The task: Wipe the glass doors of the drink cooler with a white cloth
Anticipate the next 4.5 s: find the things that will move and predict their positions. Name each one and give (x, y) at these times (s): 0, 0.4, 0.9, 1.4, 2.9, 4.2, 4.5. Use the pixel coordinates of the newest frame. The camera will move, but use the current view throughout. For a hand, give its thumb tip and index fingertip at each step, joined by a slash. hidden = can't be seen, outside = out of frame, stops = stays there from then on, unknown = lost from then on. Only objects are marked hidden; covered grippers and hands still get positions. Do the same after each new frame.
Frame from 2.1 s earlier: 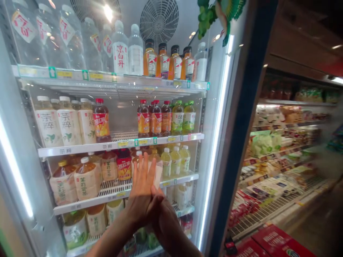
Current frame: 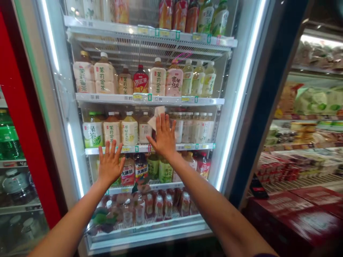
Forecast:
white cloth: (158, 119) (138, 175) (138, 184) (136, 182) (138, 148) (165, 178) (172, 153)
left hand: (125, 158)/(122, 144) (124, 163)/(122, 151) (123, 178)/(123, 167) (122, 190)/(122, 179) (120, 189)/(118, 177) (134, 181)/(135, 168) (131, 181)/(132, 168)
right hand: (145, 140)/(155, 121) (131, 185)/(133, 167) (132, 194)/(134, 178) (132, 191)/(131, 176) (135, 173)/(132, 152) (158, 185)/(166, 172) (160, 167)/(172, 153)

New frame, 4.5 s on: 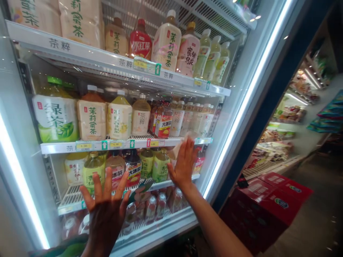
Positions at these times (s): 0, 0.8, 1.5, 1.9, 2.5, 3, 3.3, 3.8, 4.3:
white cloth: (182, 150) (128, 192) (122, 151) (122, 197) (122, 186) (127, 220) (134, 152) (131, 152) (141, 145)
left hand: (123, 192)/(127, 175) (103, 201)/(101, 186) (97, 198)/(90, 180) (97, 198)/(90, 180) (92, 198)/(85, 180) (94, 197)/(85, 180) (97, 196)/(85, 180) (99, 195)/(85, 179) (94, 198)/(86, 180)
right hand: (165, 168)/(183, 149) (115, 212)/(129, 189) (107, 177)/(120, 154) (119, 204)/(119, 189) (118, 206)/(116, 183) (132, 236)/(119, 221) (129, 187)/(122, 166) (119, 177)/(122, 153) (125, 167)/(134, 146)

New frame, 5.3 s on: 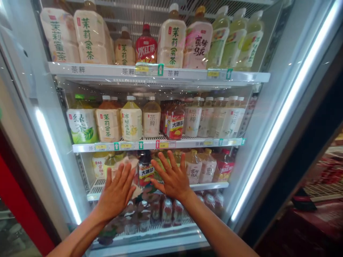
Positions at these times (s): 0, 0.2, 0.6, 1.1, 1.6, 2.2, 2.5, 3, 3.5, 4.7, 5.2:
white cloth: (131, 184) (124, 163) (131, 178) (127, 160) (121, 141) (125, 168) (118, 137) (141, 146) (170, 127) (175, 166) (165, 164)
left hand: (134, 185)/(133, 170) (122, 180)/(130, 161) (129, 188)/(142, 175) (124, 180)/(134, 164) (126, 171)/(132, 151) (123, 189)/(132, 173) (125, 167)/(130, 148) (147, 157)/(154, 135) (167, 156)/(180, 133) (163, 178)/(180, 164) (159, 175)/(176, 160)
right hand: (150, 178)/(151, 161) (150, 178)/(152, 160) (151, 178)/(151, 160) (151, 179)/(153, 162) (150, 179)/(153, 162) (151, 178)/(153, 162) (151, 178)/(153, 162) (171, 177)/(174, 163) (188, 167)/(196, 150) (191, 166)/(199, 150) (191, 166)/(198, 151)

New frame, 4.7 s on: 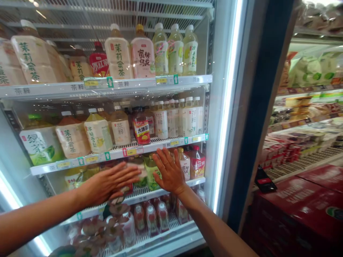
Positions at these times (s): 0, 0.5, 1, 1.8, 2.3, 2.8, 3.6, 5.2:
white cloth: (137, 172) (125, 173) (132, 153) (133, 202) (139, 216) (134, 217) (98, 201) (48, 255)
left hand: (127, 186)/(141, 170) (121, 184)/(134, 167) (134, 171)/(145, 150) (121, 213)/(136, 203) (129, 226)/(146, 214) (119, 230)/(136, 224) (80, 210)/(95, 199) (73, 242)/(32, 241)

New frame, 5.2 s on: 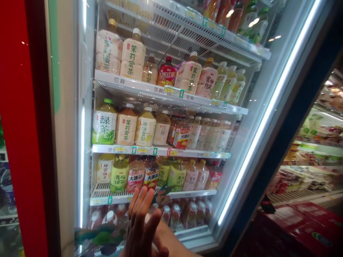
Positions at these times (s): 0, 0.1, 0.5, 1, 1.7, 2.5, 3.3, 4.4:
white cloth: (148, 220) (156, 226) (168, 156) (168, 174) (142, 190) (136, 153) (192, 151) (203, 196)
left hand: (151, 216)/(150, 203) (151, 219)/(149, 201) (131, 185)/(135, 167) (128, 185)/(130, 166) (121, 186)/(126, 168) (114, 186)/(116, 168) (145, 194)/(156, 178) (141, 189)/(154, 174)

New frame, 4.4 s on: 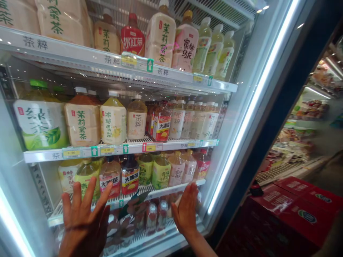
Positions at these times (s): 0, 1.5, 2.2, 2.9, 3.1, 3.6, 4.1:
white cloth: (185, 198) (108, 178) (73, 181) (96, 198) (112, 178) (149, 192) (173, 196)
left hand: (102, 205)/(111, 186) (56, 212)/(43, 188) (31, 221)/(7, 193) (48, 218)/(33, 190) (64, 215)/(55, 188) (109, 211)/(113, 190) (146, 218)/(157, 202)
right hand: (175, 192)/(192, 179) (92, 196)/(101, 170) (53, 228)/(60, 192) (81, 223)/(87, 195) (98, 205)/(105, 180) (136, 202)/(150, 184) (160, 205)/(174, 191)

